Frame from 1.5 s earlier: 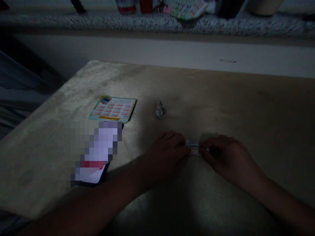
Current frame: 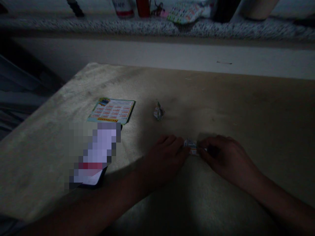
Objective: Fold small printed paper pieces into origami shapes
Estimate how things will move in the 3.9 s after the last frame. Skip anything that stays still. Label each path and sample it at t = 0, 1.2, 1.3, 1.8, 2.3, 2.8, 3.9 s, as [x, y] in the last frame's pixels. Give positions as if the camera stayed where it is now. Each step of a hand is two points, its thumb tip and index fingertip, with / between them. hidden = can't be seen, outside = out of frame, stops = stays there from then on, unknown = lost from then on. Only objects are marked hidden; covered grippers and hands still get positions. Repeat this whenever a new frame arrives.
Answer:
printed paper folded into a flat triangle: [191, 147] [191, 145] [191, 144] [193, 149] [194, 157] hidden [195, 150]
left hand: [185, 157]/[188, 153] [190, 154]/[190, 151] [189, 153]/[189, 151] [190, 153]/[190, 153] [189, 159]/[188, 161] [193, 164]/[193, 163] [195, 161]/[192, 143]
right hand: [201, 150]/[200, 153] [206, 152]/[199, 150] [203, 154]/[198, 150] [203, 151]/[198, 151] [199, 161]/[198, 160] [202, 165]/[199, 168] [197, 156]/[199, 147]

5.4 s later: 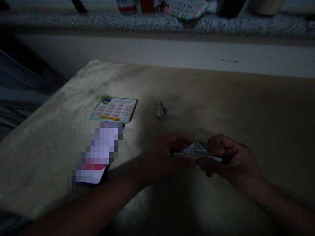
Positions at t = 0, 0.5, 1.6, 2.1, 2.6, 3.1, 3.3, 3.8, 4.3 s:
printed paper folded into a flat triangle: [196, 151] [189, 146] [190, 149] [189, 149] [190, 152] [188, 150] [187, 151] [189, 158] [192, 160]
left hand: [200, 165]/[194, 150] [193, 155]/[186, 143] [201, 161]/[194, 150] [202, 162]/[195, 153] [201, 164]/[196, 158] [196, 161]/[192, 157] [196, 162]/[191, 159] [200, 171]/[190, 165] [201, 175]/[192, 166]
right hand: [199, 166]/[211, 156] [205, 156]/[202, 144] [201, 154]/[207, 171] [201, 155]/[207, 172] [197, 166]/[204, 174] [200, 160]/[200, 174] [198, 158]/[199, 170] [196, 160]/[197, 162] [198, 158]/[195, 159]

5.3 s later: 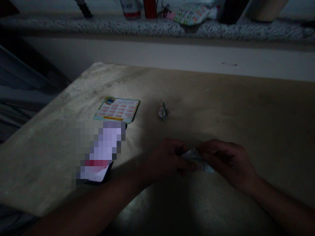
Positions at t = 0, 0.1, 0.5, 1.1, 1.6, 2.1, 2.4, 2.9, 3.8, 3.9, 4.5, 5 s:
printed paper folded into a flat triangle: [195, 159] [193, 158] [192, 157] [194, 153] [197, 151] [199, 152] [199, 151] [199, 152] [202, 147] stops
left hand: [202, 170]/[191, 164] [204, 169]/[191, 163] [204, 170]/[189, 161] [203, 164]/[197, 154] [202, 163]/[193, 142] [200, 161]/[192, 144] [198, 162]/[192, 142] [189, 157]/[189, 135] [184, 146]/[186, 144] [184, 146]/[187, 144] [190, 149]/[187, 146] [188, 151]/[187, 153]
right hand: [200, 156]/[197, 159] [199, 159]/[199, 162] [199, 158]/[200, 167] [199, 160]/[201, 158] [198, 153]/[201, 164] [198, 156]/[200, 166] [199, 154]/[199, 164] [199, 154]/[198, 164] [200, 149]/[201, 157] [201, 148]/[202, 157] [202, 150]/[204, 159] [201, 151]/[201, 158]

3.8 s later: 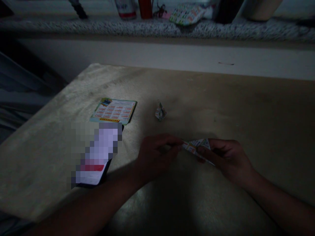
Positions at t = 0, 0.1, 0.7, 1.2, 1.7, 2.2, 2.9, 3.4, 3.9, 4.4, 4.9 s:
printed paper folded into a flat triangle: [199, 147] [199, 147] [198, 147] [197, 149] [197, 151] [200, 152] [199, 153] [197, 152] [196, 154] [198, 149] [198, 150]
left hand: [181, 147]/[183, 145] [181, 146]/[184, 145] [186, 150]/[184, 146] [185, 152]/[184, 154] [185, 159]/[176, 165] [200, 169]/[199, 179] [194, 167]/[179, 174] [184, 155]/[173, 163] [186, 159]/[178, 165] [181, 146]/[181, 154] [183, 154]/[175, 163]
right hand: [197, 149]/[198, 157] [197, 149]/[199, 157] [199, 150]/[201, 159] [197, 152]/[198, 158] [197, 155]/[199, 163] [195, 159]/[200, 169] [196, 159]/[197, 167] [196, 157]/[197, 165] [195, 157]/[202, 169] [197, 153]/[199, 161] [198, 153]/[200, 161]

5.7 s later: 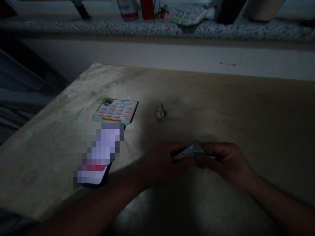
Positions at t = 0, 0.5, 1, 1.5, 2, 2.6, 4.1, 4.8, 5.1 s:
printed paper folded into a flat triangle: [194, 152] [189, 149] [192, 153] [188, 152] [189, 154] [188, 139] [184, 145] stops
left hand: [194, 162]/[191, 161] [191, 155]/[188, 162] [194, 161]/[191, 168] [193, 160]/[190, 160] [188, 157]/[192, 153] [185, 139]/[179, 134] [194, 157]/[193, 154] [196, 157]/[191, 159] [197, 160]/[192, 160]
right hand: [196, 158]/[200, 164] [197, 158]/[198, 161] [195, 166]/[202, 172] [198, 162]/[204, 172] [200, 160]/[201, 162] [201, 157]/[199, 152] [197, 156]/[199, 165] [198, 154]/[200, 166] [198, 158]/[205, 172]

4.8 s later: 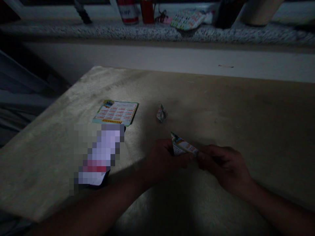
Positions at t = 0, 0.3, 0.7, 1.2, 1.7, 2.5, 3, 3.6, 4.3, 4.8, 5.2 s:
printed paper folded into a flat triangle: [182, 146] [183, 148] [185, 148] [182, 149] [179, 143] [185, 152] [193, 146] [200, 153] [203, 161] [195, 148] [197, 152]
left hand: [196, 157]/[191, 160] [197, 161]/[191, 161] [199, 166]/[194, 167] [197, 166]/[192, 169] [191, 149]/[184, 138] [193, 158]/[196, 147] [198, 170]/[190, 132] [202, 170]/[201, 146] [192, 171]/[204, 154] [184, 156]/[188, 152] [192, 152]/[192, 155]
right hand: [198, 155]/[199, 167] [198, 159]/[204, 173] [199, 159]/[206, 174] [197, 165]/[211, 180] [197, 160]/[203, 172] [195, 160]/[195, 168] [203, 154]/[195, 154] [208, 172]/[200, 175] [196, 169]/[189, 167] [202, 161]/[198, 153] [204, 152]/[201, 154]

